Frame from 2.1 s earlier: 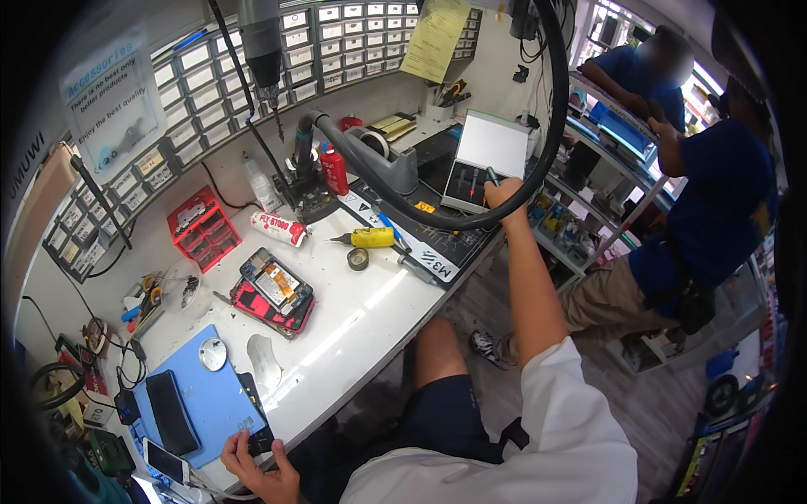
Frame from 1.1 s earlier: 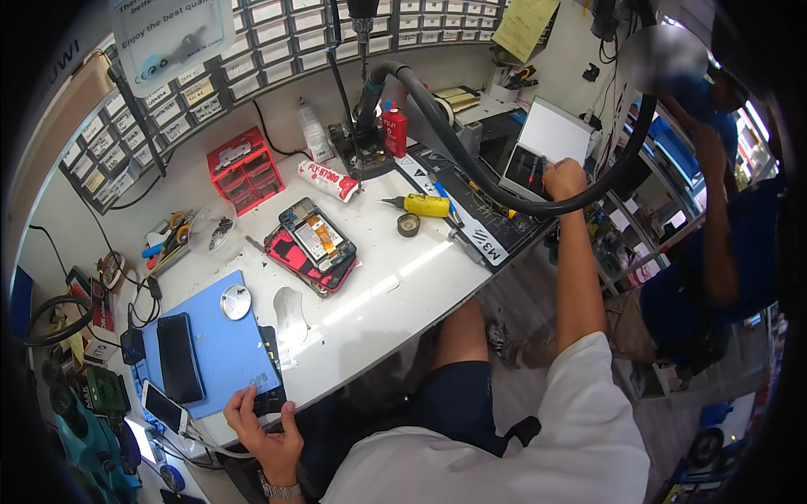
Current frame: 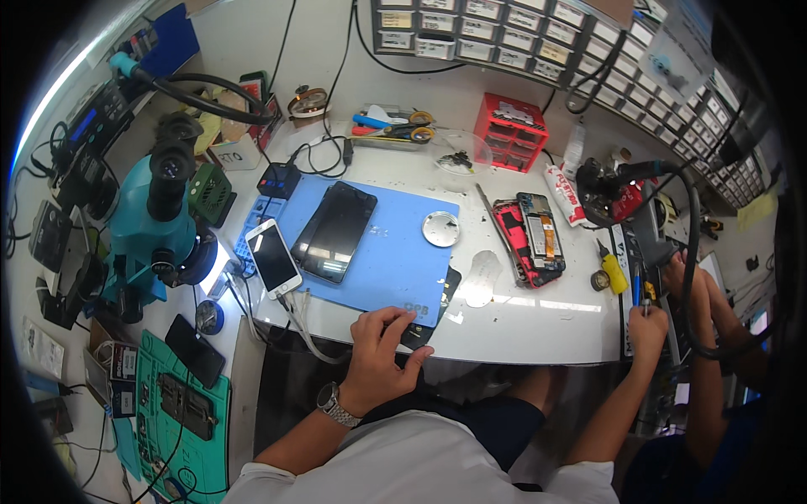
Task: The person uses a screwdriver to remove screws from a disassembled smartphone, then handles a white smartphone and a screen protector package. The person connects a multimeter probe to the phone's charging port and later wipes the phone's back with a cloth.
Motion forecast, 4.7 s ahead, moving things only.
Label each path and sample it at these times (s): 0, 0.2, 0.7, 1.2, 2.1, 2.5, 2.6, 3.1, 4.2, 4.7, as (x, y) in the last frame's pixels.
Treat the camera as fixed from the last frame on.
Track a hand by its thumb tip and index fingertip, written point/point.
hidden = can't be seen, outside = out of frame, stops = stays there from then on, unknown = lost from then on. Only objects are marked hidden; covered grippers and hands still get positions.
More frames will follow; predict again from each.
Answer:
grey precision screwdriver: (646, 309) (608, 302) (418, 110) (484, 166) (472, 189) (431, 180) (404, 158) (371, 120) (516, 121) (543, 175)
blue-handled craft knife: (636, 287) (581, 276) (389, 109) (362, 121) stops
clear plastic tub: (459, 154) (459, 154) (459, 154) (459, 154) (445, 170) (439, 212) hidden hidden (499, 118) (506, 111)
thin metal scalpel: (485, 202) (485, 202) (485, 202) (485, 202) (485, 202) (413, 180) (389, 157) hidden (430, 150) (430, 150)
right hand: (621, 298)/(626, 300) (589, 297)/(592, 306) (412, 123)/(422, 114) (483, 174)/(484, 167) (466, 205)/(478, 208) (419, 190)/(427, 186) (403, 166)/(407, 160) (380, 124)/(375, 117) (523, 137)/(518, 123) (510, 200)/(544, 183)

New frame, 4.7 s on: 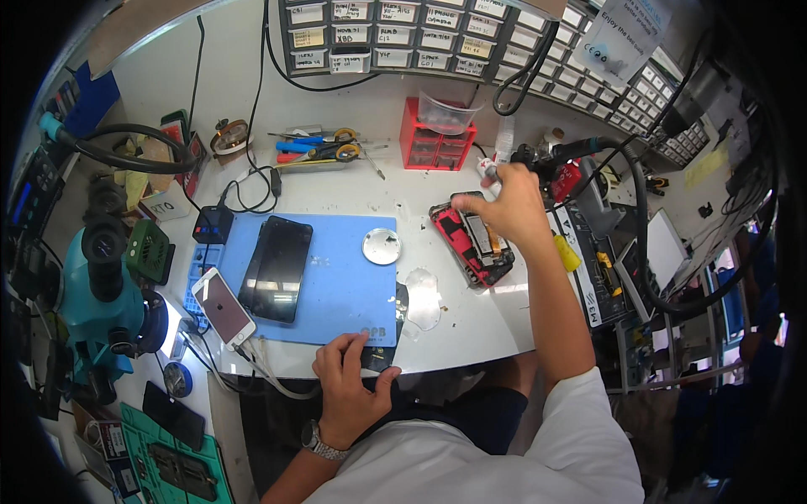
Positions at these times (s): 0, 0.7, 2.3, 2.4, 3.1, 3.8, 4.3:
grey precision screwdriver: (492, 174) (478, 208) (415, 269) (416, 271) (425, 271) (445, 273) hidden
disassembled phone in red case: (473, 239) (466, 206) stops
pearl-white smartphone with black screen: (280, 268) (280, 268) (273, 256) (276, 257) (317, 232) (358, 220) (387, 234)
left hand: (393, 371)/(365, 335) (392, 369)/(364, 334) (298, 283)/(252, 265) (299, 283)/(255, 266) (307, 221)/(328, 222) (321, 215)/(368, 197) (370, 223)/(393, 207)
right hand: (460, 203)/(493, 181) (455, 231)/(483, 219) (435, 296)/(438, 270) (436, 297)/(439, 271) (434, 288)/(442, 270) (439, 288)/(447, 272) (418, 275)/(423, 267)

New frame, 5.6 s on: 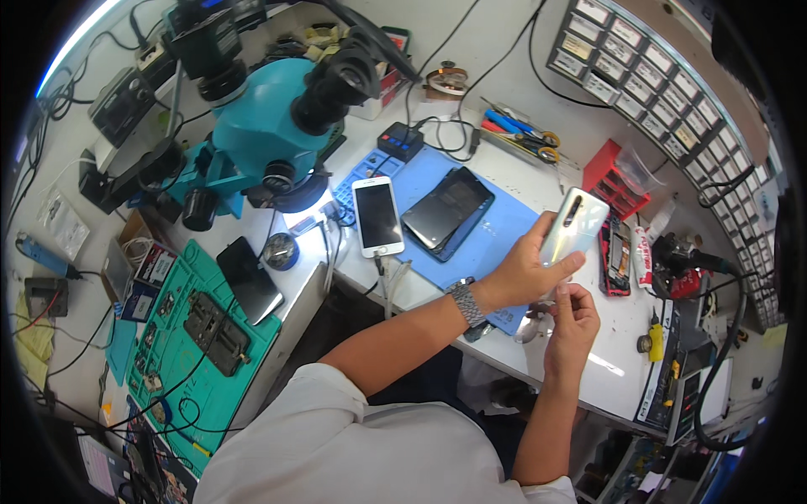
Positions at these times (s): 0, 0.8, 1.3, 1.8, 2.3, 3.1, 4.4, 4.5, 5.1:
pearl-white smartphone with black screen: (571, 239) (517, 206) (523, 211) (531, 219) (538, 221) (517, 228) (547, 239) stops
thin curved metal pry card: (530, 328) (530, 328) (530, 328) (540, 315) (540, 316) (595, 276) (627, 284) (627, 274) (603, 282)
left hand: (577, 260)/(570, 227) (529, 200)/(523, 185) (532, 206)/(530, 192) (540, 218)/(535, 200) (554, 232)/(542, 201) (483, 186)/(573, 226) (556, 236)/(553, 210) (559, 240)/(554, 212) (564, 248)/(550, 216)
right hand: (562, 285)/(559, 286) (582, 281)/(584, 280) (529, 323)/(551, 307) (531, 323)/(551, 298) (533, 317)/(553, 295) (600, 279)/(596, 278) (595, 275)/(599, 267) (594, 271)/(597, 264) (571, 274)/(582, 270)

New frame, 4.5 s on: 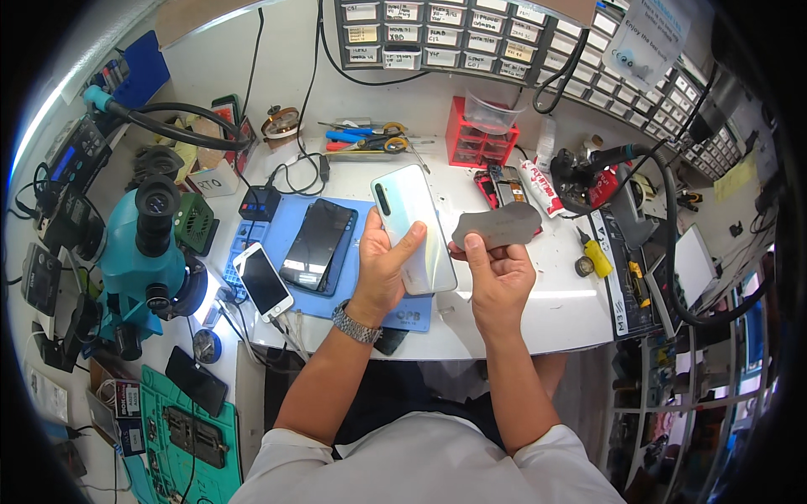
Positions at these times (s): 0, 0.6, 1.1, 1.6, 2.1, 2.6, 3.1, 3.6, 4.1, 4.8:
pearl-white smartphone with black screen: (414, 231) (413, 230) (418, 236) (420, 237) (429, 241) (408, 230) (406, 230) (409, 232) stops
thin curved metal pry card: (497, 227) (479, 246) (494, 235) (494, 233) (494, 242) (487, 257) (487, 260) (477, 258) (483, 238) (482, 252)
left hand: (422, 225)/(410, 200) (431, 231)/(408, 206) (434, 232)/(415, 209) (438, 234)/(417, 212) (445, 235)/(424, 211) (420, 220)/(403, 205) (419, 220)/(400, 204) (426, 226)/(403, 208) stops
right hand: (471, 237)/(475, 228) (453, 250)/(464, 240) (459, 248)/(461, 239) (459, 247)/(463, 240) (465, 255)/(467, 249) (456, 269)/(457, 263) (454, 268)/(456, 264) (452, 264)/(461, 258) (455, 260)/(459, 253) (450, 269)/(454, 260)

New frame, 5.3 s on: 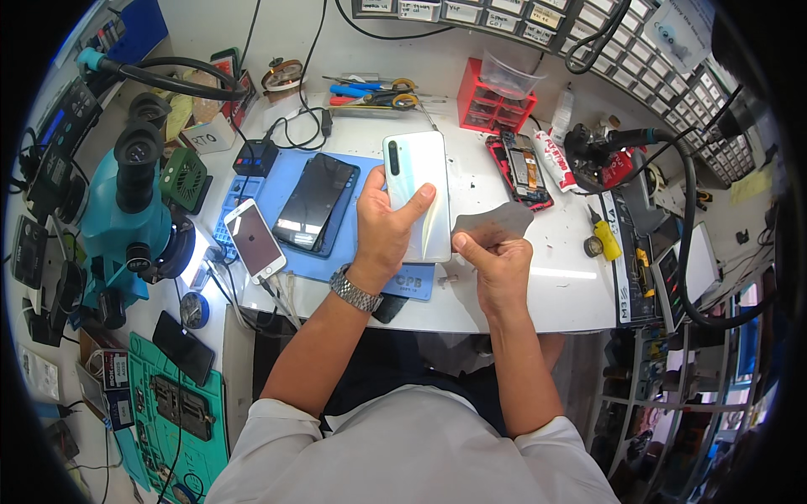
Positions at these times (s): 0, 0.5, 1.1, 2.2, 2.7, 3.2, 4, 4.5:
thin curved metal pry card: (493, 224) (493, 229) (493, 233) (501, 228) (509, 199) (504, 205) (507, 210) (498, 207)
left hand: (431, 186)/(414, 169) (433, 188)/(417, 171) (433, 188)/(417, 170) (445, 194)/(425, 171) (448, 199)/(431, 179) (434, 191)/(415, 173) (447, 195)/(423, 171) (441, 193)/(425, 177)
right hand: (456, 239)/(463, 233) (455, 245)/(462, 238) (454, 249)/(463, 242) (461, 235)/(474, 223) (471, 204)/(479, 198) (468, 214)/(469, 210) (472, 217)/(476, 212) (465, 220)/(467, 215)

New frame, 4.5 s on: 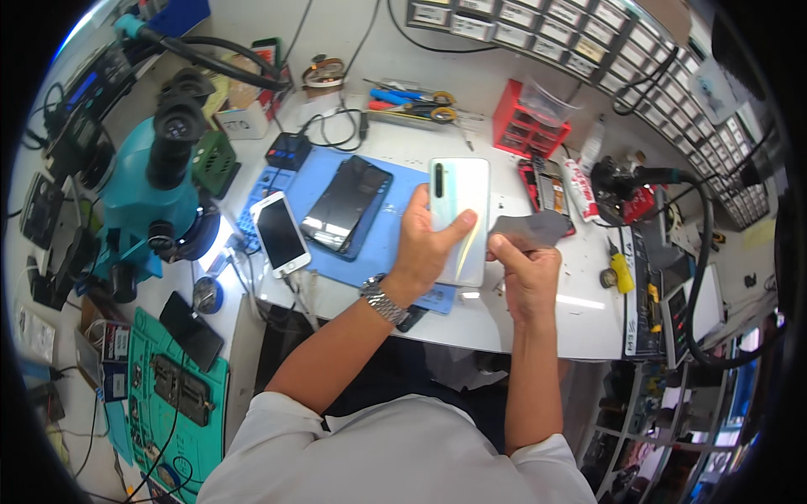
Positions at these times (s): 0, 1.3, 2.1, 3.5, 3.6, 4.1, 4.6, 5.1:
pearl-white smartphone with black screen: (456, 222) (441, 204) (439, 195) (543, 329) (537, 336) (533, 333) (535, 335) (546, 331)
thin curved metal pry card: (528, 232) (510, 265) (556, 273) stops
bunch of red, green and white cables: hidden hidden hidden (684, 375) (684, 375) (663, 361) (649, 380) (678, 407)
left hand: (476, 212)/(460, 193) (447, 187)/(436, 176) (438, 179)/(434, 168) (543, 287)/(562, 320) (539, 300)/(552, 326) (538, 311)/(539, 324) (535, 300)/(548, 323) (541, 295)/(563, 322)
right hand: (495, 241)/(496, 236) (477, 275)/(477, 270) (564, 289)/(586, 278) (574, 392)/(581, 395) (587, 391)/(590, 396) (635, 349)/(637, 365) (620, 371)/(615, 370) (647, 398)/(646, 388)

